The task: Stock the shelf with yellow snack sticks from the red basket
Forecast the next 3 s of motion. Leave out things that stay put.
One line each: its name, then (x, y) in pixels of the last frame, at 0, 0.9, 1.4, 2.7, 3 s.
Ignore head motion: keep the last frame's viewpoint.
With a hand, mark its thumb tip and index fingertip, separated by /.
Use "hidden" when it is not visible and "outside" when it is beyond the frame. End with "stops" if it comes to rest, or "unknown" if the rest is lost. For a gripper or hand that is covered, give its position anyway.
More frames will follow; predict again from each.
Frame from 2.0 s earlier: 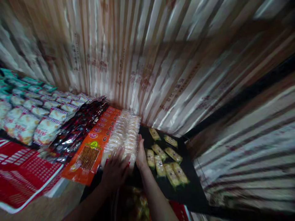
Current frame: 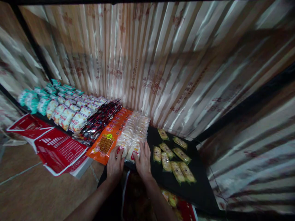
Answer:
left hand: (122, 157)/(123, 150) (123, 155)/(124, 148) (123, 155)/(124, 148) (122, 119)/(125, 117) (127, 114)/(130, 114)
right hand: (135, 153)/(140, 142) (135, 151)/(140, 142) (135, 151)/(140, 141) (121, 147)/(126, 136) (122, 147)/(127, 136)

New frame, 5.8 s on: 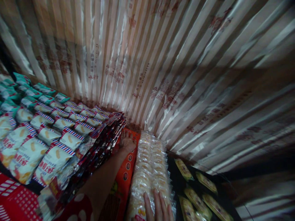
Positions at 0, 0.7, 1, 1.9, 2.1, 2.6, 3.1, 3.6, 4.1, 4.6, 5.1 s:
left hand: (135, 141)/(131, 134) (134, 141)/(130, 132) (134, 141)/(130, 132) (135, 138)/(135, 137) (133, 143)/(134, 139) (128, 155)/(131, 148) (129, 163)/(131, 154) (138, 216)/(142, 195) (128, 209)/(134, 190) (126, 170)/(130, 157) (132, 169)/(134, 160)

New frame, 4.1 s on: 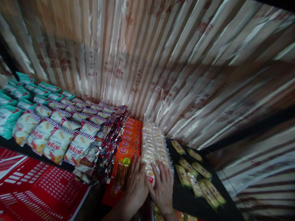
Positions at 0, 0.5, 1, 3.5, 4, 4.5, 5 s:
left hand: (142, 173)/(144, 162) (136, 149)/(137, 141) (140, 148)/(141, 142) unknown

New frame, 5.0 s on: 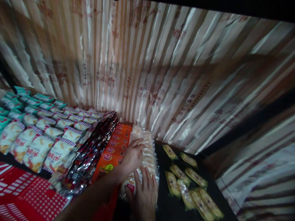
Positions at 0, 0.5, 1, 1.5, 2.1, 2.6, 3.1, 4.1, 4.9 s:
small yellow snack packet: (172, 184) (172, 184) (172, 184) (172, 184) (172, 184) (172, 184) (173, 184) (183, 192) (168, 148)
left hand: (139, 150)/(146, 148) (123, 211)/(132, 203) outside outside outside outside (179, 203)/(179, 189) (184, 188)/(182, 180) (172, 156)/(170, 154)
right hand: (129, 186)/(135, 172) (129, 188)/(135, 172) (130, 188)/(135, 171) (147, 196)/(149, 178) outside/(186, 214) (191, 215)/(186, 197) (196, 219)/(190, 199) (193, 205)/(186, 192) (169, 156)/(166, 155)

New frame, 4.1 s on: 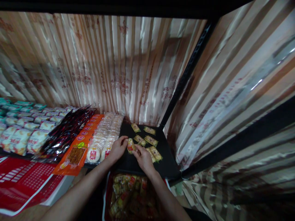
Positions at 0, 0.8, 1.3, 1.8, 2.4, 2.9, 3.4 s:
small yellow snack packet: (130, 145) (130, 123) (127, 121) stops
left hand: (127, 141)/(128, 138) (129, 127)/(131, 126) (129, 123)/(131, 123) (129, 123)/(131, 123) (134, 127)/(136, 128) unknown
right hand: (134, 151)/(133, 145) (131, 128)/(130, 128) (130, 124)/(129, 124) (129, 123)/(128, 124) (138, 127)/(137, 126) (138, 126)/(137, 128) (140, 126)/(140, 130)

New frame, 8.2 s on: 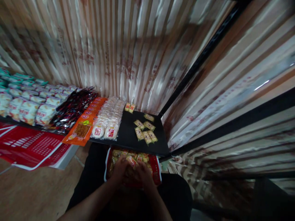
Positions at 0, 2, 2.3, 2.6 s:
small yellow snack packet: (131, 161) hidden (128, 108) (127, 108)
right hand: (136, 165)/(135, 163) (130, 112)/(129, 110) (132, 106)/(131, 104) (130, 104)/(128, 105)

